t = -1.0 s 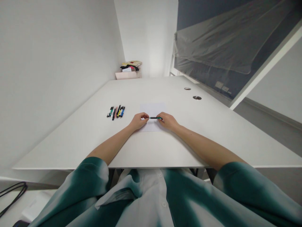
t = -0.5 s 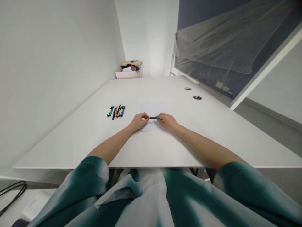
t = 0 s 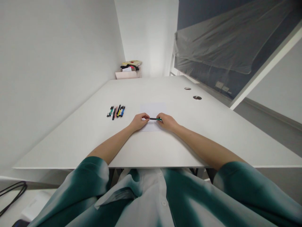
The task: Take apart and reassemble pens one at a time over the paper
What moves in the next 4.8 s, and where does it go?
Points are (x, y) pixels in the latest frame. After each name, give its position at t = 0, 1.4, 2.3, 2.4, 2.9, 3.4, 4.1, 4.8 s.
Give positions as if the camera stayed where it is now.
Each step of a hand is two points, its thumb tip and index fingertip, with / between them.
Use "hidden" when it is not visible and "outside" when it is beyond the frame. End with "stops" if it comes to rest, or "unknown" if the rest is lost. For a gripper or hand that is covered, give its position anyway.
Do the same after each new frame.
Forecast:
right hand: (158, 121)/(156, 119) (158, 119)/(157, 118) (158, 119)/(156, 118) (158, 119)/(156, 118) (158, 119)/(157, 118) (158, 119)/(156, 118) (157, 119)/(156, 118) (165, 109)/(164, 112)

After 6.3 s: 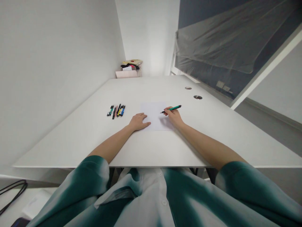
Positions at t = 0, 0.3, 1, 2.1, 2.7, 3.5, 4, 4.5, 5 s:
green and black pen: (171, 109) (168, 110) (167, 112) (158, 112) (158, 112) (155, 119) (170, 110) (191, 109) (191, 108)
left hand: (150, 123)/(147, 117) (150, 123)/(148, 117) (150, 123)/(147, 117) (148, 117)/(150, 116) (148, 116)/(149, 116) (147, 116)/(149, 115) (146, 116)/(147, 111) (143, 117)/(143, 114) (143, 118)/(143, 115)
right hand: (164, 109)/(164, 111) (163, 112)/(163, 115) (161, 113)/(160, 116) (166, 106)/(158, 111) (167, 106)/(157, 111) (157, 121)/(155, 121) (171, 113)/(169, 112) (193, 111)/(191, 111) (193, 109)/(192, 111)

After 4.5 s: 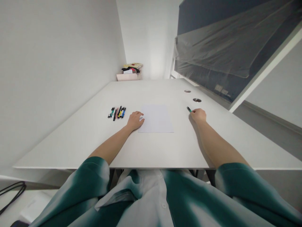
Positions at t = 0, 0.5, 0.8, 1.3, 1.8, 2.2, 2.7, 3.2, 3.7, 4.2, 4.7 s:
blue and black pen: (124, 113) (124, 113) (124, 113) (124, 113) (124, 113) (124, 113) (124, 113) (125, 110) (130, 112) (131, 113) (139, 111)
left hand: (143, 119)/(144, 116) (143, 120)/(143, 117) (143, 120)/(144, 117) (144, 119)/(143, 116) (142, 114)/(141, 113) (139, 115)/(142, 115) (136, 114)/(138, 114) (132, 114)/(129, 112) (129, 114)/(130, 110) (130, 114)/(131, 110) (138, 111)/(141, 109)
right hand: (192, 114)/(190, 114) (192, 112)/(191, 114) (181, 109)/(180, 110) (165, 118)/(164, 117) (169, 112)/(167, 113) (169, 114)/(167, 115) (169, 114)/(167, 115) (168, 114)/(167, 115) (168, 114)/(167, 115) (168, 114)/(167, 115) (167, 113)/(164, 113)

